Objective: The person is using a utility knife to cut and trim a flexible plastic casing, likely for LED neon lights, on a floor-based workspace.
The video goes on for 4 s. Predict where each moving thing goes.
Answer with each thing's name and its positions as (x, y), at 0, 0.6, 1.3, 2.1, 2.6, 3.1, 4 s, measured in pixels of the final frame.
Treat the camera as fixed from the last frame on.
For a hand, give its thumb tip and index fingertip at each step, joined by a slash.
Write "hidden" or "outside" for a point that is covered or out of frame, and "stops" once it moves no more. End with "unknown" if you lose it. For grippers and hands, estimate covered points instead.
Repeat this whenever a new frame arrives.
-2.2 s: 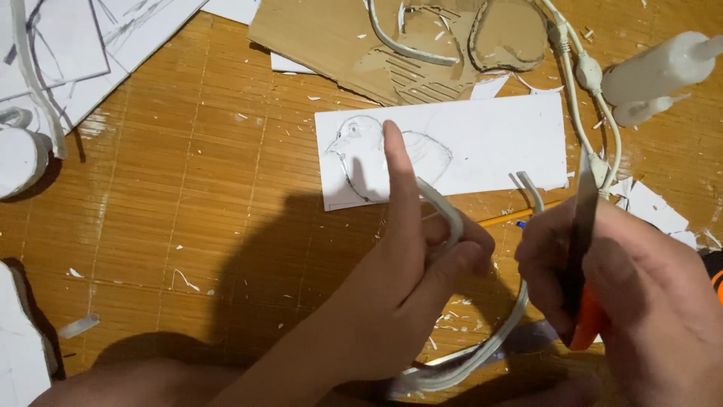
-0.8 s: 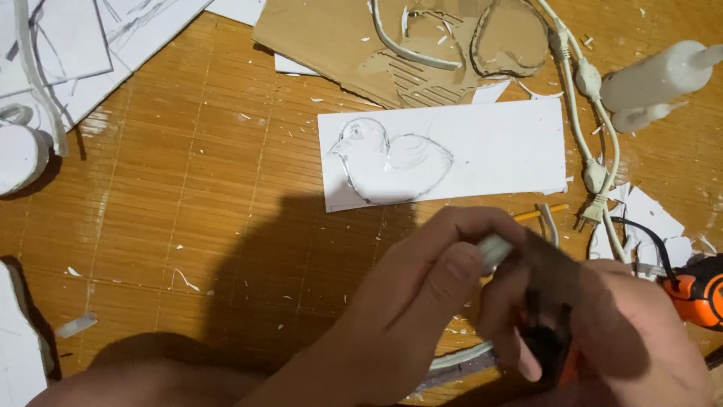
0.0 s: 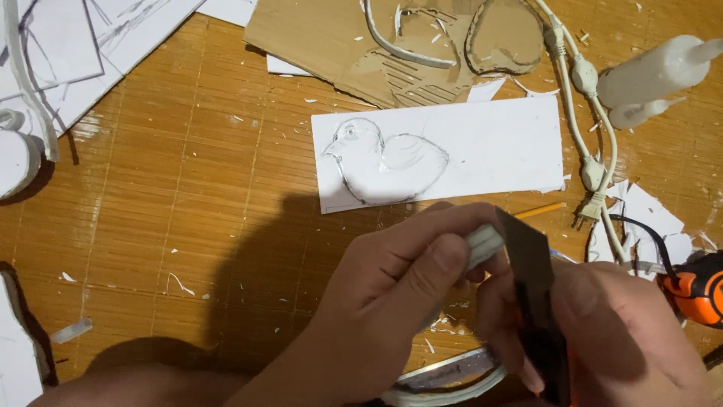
orange and black utility knife: (539, 317) (541, 320) (546, 317) (530, 292) (555, 247) (578, 227) (561, 221)
flexible white LED strip: (424, 398) (421, 396) (415, 390) (390, 395) (378, 399) (385, 401) (348, 385)
left hand: (453, 251)/(502, 226) (464, 261)/(504, 245) (449, 243)/(497, 236) (426, 214)/(464, 203) (454, 235)/(467, 231) (470, 264)/(486, 226) (441, 249)/(469, 219)
right hand: (558, 269)/(494, 338) (550, 273)/(508, 363) (551, 261)/(502, 337) (538, 250)/(505, 336) (507, 261)/(476, 229) (537, 209)/(502, 197) (531, 197)/(497, 176)

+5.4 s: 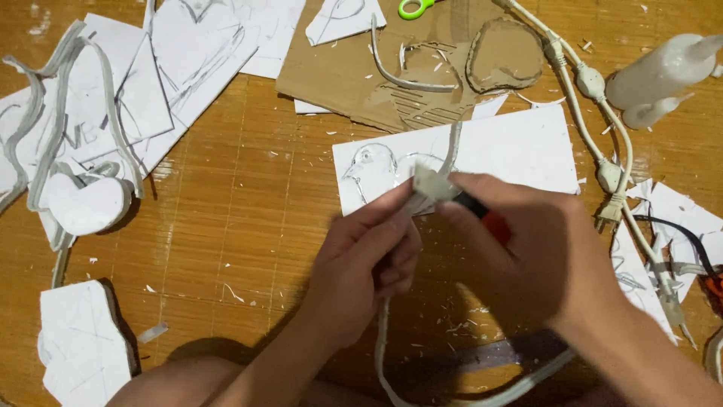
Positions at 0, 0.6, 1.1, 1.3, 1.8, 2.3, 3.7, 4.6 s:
orange and black utility knife: (488, 218) (485, 213) (441, 247) (449, 242) (456, 241) (457, 236) (516, 292) (518, 270)
flexible white LED strip: (381, 350) (380, 354) (380, 358) (393, 363) (389, 362) (384, 360) (392, 355) (420, 348)
left hand: (401, 218)/(426, 178) (406, 226)/(424, 177) (375, 195)/(379, 171) (378, 206)/(382, 172) (382, 211)/(402, 178) (393, 221)/(395, 176) (413, 223)/(427, 193) (440, 247)/(460, 263)
right hand: (454, 208)/(433, 180) (454, 206)/(441, 208) (425, 262)/(434, 259) (425, 243)/(427, 257) (429, 229)/(438, 257) (430, 235)/(439, 255) (467, 287)/(456, 259) (512, 230)/(464, 230)

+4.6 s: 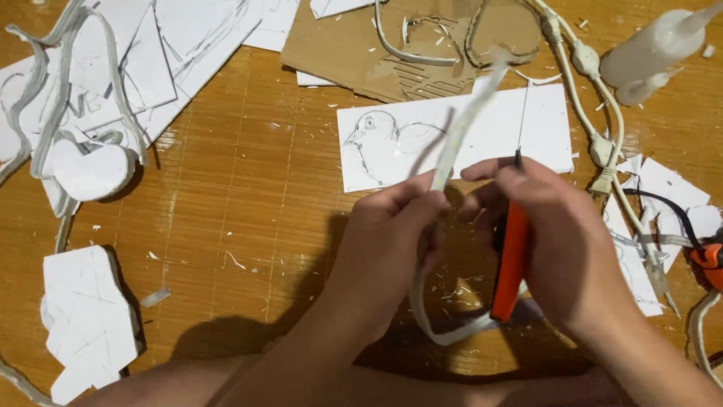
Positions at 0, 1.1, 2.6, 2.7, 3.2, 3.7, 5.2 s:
orange and black utility knife: (514, 220) (570, 231) (574, 206) (574, 207) (575, 206) (517, 239) (515, 217)
flexible white LED strip: (418, 300) (433, 281) (472, 220) (475, 217) (435, 266) (426, 251) (441, 287)
left hand: (438, 202)/(457, 217) (440, 199)/(471, 169) (467, 233)/(485, 180) (476, 230)/(489, 180) (454, 204)/(479, 176) (436, 201)/(473, 157) (438, 192)/(459, 149)
right hand: (509, 180)/(462, 186) (512, 228)/(499, 199) (511, 210)/(501, 216) (509, 210)/(503, 216) (529, 199)/(526, 247) (473, 242)/(485, 267) (506, 261)/(492, 226)

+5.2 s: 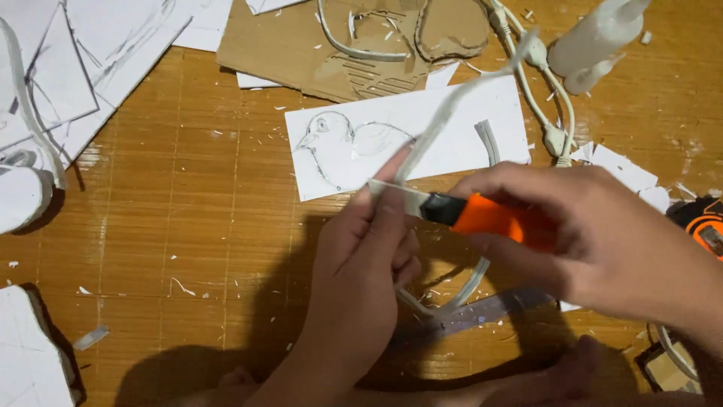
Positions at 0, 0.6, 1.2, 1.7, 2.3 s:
orange and black utility knife: (474, 215) (471, 209) (461, 217) (413, 206) (416, 201)
flexible white LED strip: (404, 294) (398, 280) (396, 273) (359, 261) (367, 263)
left hand: (394, 196)/(414, 148) (394, 199)/(419, 187) (409, 217)/(412, 159) (349, 205)/(358, 166) (366, 207)/(355, 167)
right hand: (468, 260)/(452, 224) (515, 246)/(485, 197) (469, 254)/(471, 239) (425, 236)/(427, 216) (423, 228)/(418, 210)

